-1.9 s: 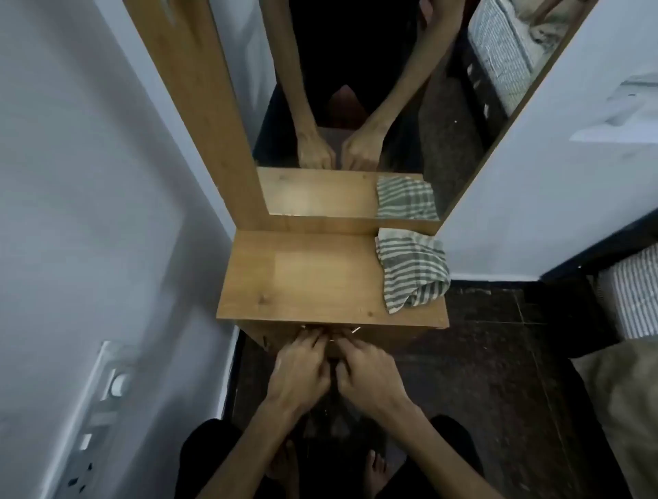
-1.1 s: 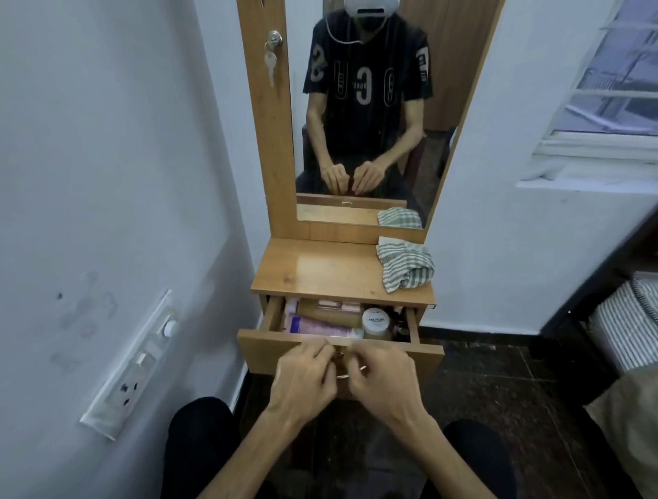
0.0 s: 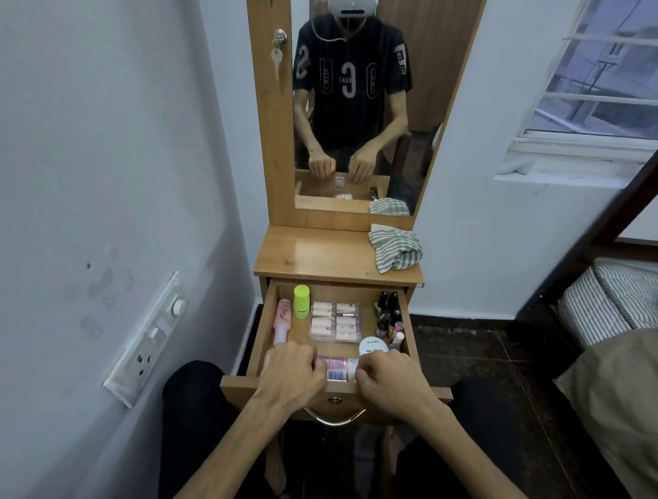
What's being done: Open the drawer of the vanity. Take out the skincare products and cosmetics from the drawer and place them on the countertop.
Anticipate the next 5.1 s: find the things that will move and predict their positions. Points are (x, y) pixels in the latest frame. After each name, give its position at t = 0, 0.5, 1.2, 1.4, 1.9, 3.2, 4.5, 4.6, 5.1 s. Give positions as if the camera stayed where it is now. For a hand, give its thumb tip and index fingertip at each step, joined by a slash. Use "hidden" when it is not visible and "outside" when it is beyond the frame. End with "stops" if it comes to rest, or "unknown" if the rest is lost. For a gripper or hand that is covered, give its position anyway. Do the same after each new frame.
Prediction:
large pink tube with blue label: (335, 368) (333, 344) (311, 307) (300, 251) (276, 192) stops
neon green bottle: (301, 300) (301, 300) (301, 300) (301, 300) (301, 300) (301, 300) (270, 220) (269, 219) (275, 221)
left hand: (317, 353)/(307, 368) (310, 345)/(301, 360) (270, 294)/(275, 298) (266, 269)/(270, 265) (276, 213)/(276, 207) (278, 289)/(281, 287) (271, 230)/(267, 230) (272, 229)/(267, 228) (274, 250)/(263, 237)
right hand: (358, 366)/(356, 372) (341, 357)/(342, 344) (342, 356)/(342, 327) (323, 305)/(330, 281) (273, 227)/(297, 218) (306, 288)/(314, 286) (263, 216)/(274, 217) (263, 214)/(274, 215) (295, 268)/(297, 271)

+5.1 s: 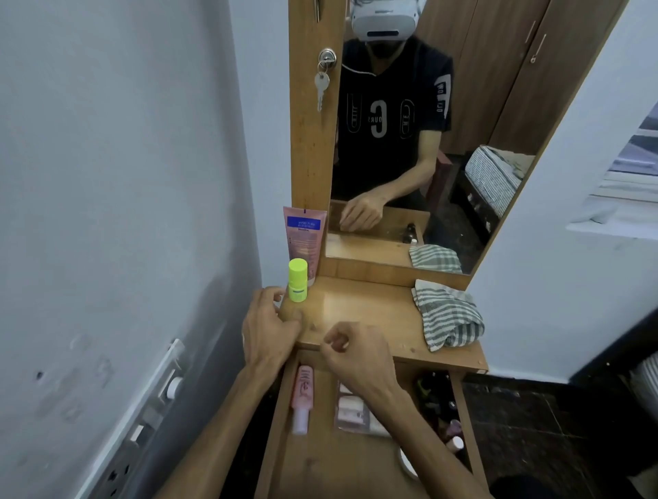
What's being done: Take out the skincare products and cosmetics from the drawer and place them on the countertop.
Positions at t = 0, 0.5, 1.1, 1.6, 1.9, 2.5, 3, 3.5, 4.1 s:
small pink tube: (302, 397) (302, 397) (311, 416) (302, 305) (294, 282) stops
round white jar: (407, 463) (407, 463) (407, 463) (407, 463) (407, 463) (407, 463) (412, 465) (415, 467) (370, 426)
left hand: (298, 312)/(286, 294) (293, 367)/(293, 356) (278, 378)/(283, 366) (291, 319)/(296, 314) (295, 301)/(291, 287) (292, 305)/(288, 283) (292, 353)/(299, 343) (334, 409)/(342, 399) (305, 395)/(313, 379)
right hand: (324, 345)/(326, 346) (305, 399)/(319, 385) (312, 437)/(334, 434) (300, 326)/(314, 335) (294, 296)/(301, 298) (296, 301)/(302, 302) (345, 379)/(349, 380) (422, 457)/(420, 435) (355, 451)/(364, 394)

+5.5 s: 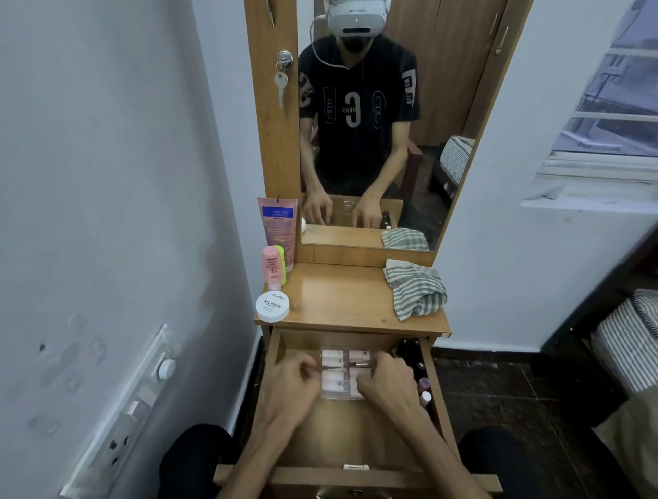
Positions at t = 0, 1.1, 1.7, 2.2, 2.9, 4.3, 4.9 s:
clear box of press-on nails: (345, 374) (336, 317) (320, 276) stops
black lipstick tube: hidden hidden hidden hidden (434, 455) (438, 447) (449, 441)
left hand: (313, 373)/(319, 365) (321, 340)/(313, 309) (338, 319)/(335, 293) (337, 324)/(336, 303) (407, 382)/(403, 354) (424, 437)/(440, 424) (430, 431)/(438, 422)
right hand: (358, 375)/(365, 372) (360, 331)/(362, 329) (340, 277)/(343, 277) (341, 277)/(351, 277) (427, 361)/(421, 353) (435, 448)/(433, 431) (459, 442)/(461, 431)

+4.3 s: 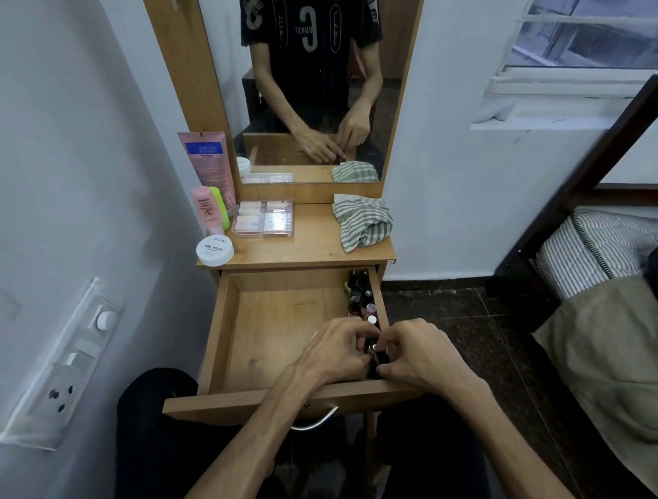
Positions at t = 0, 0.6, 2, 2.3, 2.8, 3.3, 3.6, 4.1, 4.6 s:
black lipstick tube: (380, 359) (385, 352) (263, 229) (258, 227) stops
rose-gold cosmetic bottle: (370, 348) (370, 347) (249, 228) (246, 225) (246, 227) stops
left hand: (366, 352)/(382, 340) (373, 347)/(381, 339) (245, 230)/(245, 224) (244, 225)/(239, 220) (242, 227)/(240, 217) (303, 281)/(307, 274) (358, 318)/(367, 302) (370, 322)/(375, 313) (363, 328)/(364, 322)
right hand: (375, 360)/(374, 346) (392, 350)/(393, 341) (260, 220)/(260, 214) (255, 219)/(256, 210) (255, 223)/(264, 202) (360, 283)/(354, 283) (370, 323)/(377, 319) (367, 328)/(371, 321) (365, 337)/(366, 327)

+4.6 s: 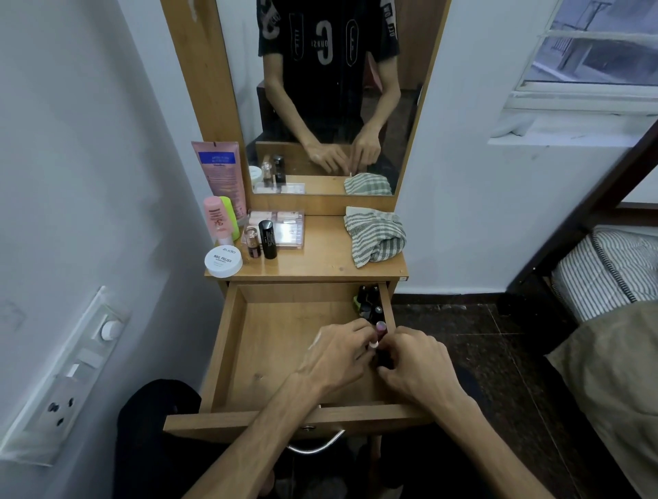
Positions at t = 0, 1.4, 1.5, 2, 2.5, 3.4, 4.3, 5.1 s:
dark nail polish with white cap: (373, 346) (281, 239) stops
glitter nail polish with black cap: (385, 357) (292, 242) stops
black-capped nail polish with lilac label: (360, 324) (360, 324) (360, 324) (360, 324) (365, 326) (326, 312) (251, 253) (250, 252)
pink and red lip balm: (380, 328) (380, 328) (380, 328) (380, 328) (379, 329) (346, 308) (261, 254) (261, 250)
left hand: (373, 348)/(374, 342) (282, 231)/(284, 224) (282, 230)/(284, 223) (292, 239)/(293, 236) (366, 330)/(370, 315) (329, 315)/(323, 307) (245, 243)/(249, 232) (345, 317)/(347, 303)
right hand: (375, 358)/(376, 347) (290, 243)/(289, 234) (289, 243)/(287, 234) (326, 264)/(323, 250) (378, 323)/(384, 320) (347, 305)/(356, 306) (257, 241)/(258, 235) (376, 305)/(373, 296)

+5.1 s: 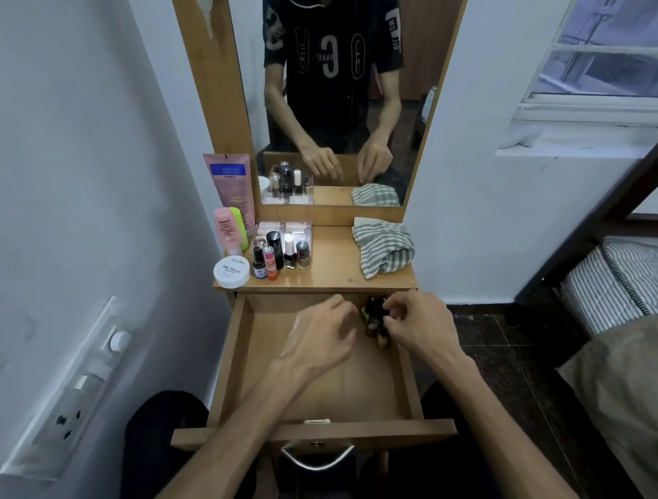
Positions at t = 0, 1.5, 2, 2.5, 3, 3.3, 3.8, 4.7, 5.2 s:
grey nail polish: (370, 323) (319, 297) (283, 257) (284, 256) (285, 259) (285, 261) (285, 261) (285, 261) hidden
yellow nail polish with black cap: (382, 334) (353, 304) (304, 265) (301, 260) stops
green nail polish with black cap: hidden hidden (370, 313) (370, 313) (370, 313) (370, 313) (373, 307) (305, 305) (291, 268)
clear nail polish with black cap: hidden hidden hidden hidden hidden (384, 306) (384, 306) (357, 309) (334, 256)
left hand: (354, 329)/(356, 315) (322, 301)/(320, 292) (287, 259)/(287, 251) (285, 257)/(287, 249) (320, 280)/(321, 276) (364, 323)/(366, 306) (373, 311)/(377, 295) (305, 303)/(302, 291) (292, 259)/(288, 248)
right hand: (386, 317)/(382, 308) (358, 293)/(353, 287) (312, 257)/(300, 252) (308, 253)/(293, 245) (361, 276)/(355, 270) (388, 309)/(387, 298) (384, 304)/(390, 306) (362, 298)/(362, 298) (333, 244)/(336, 242)

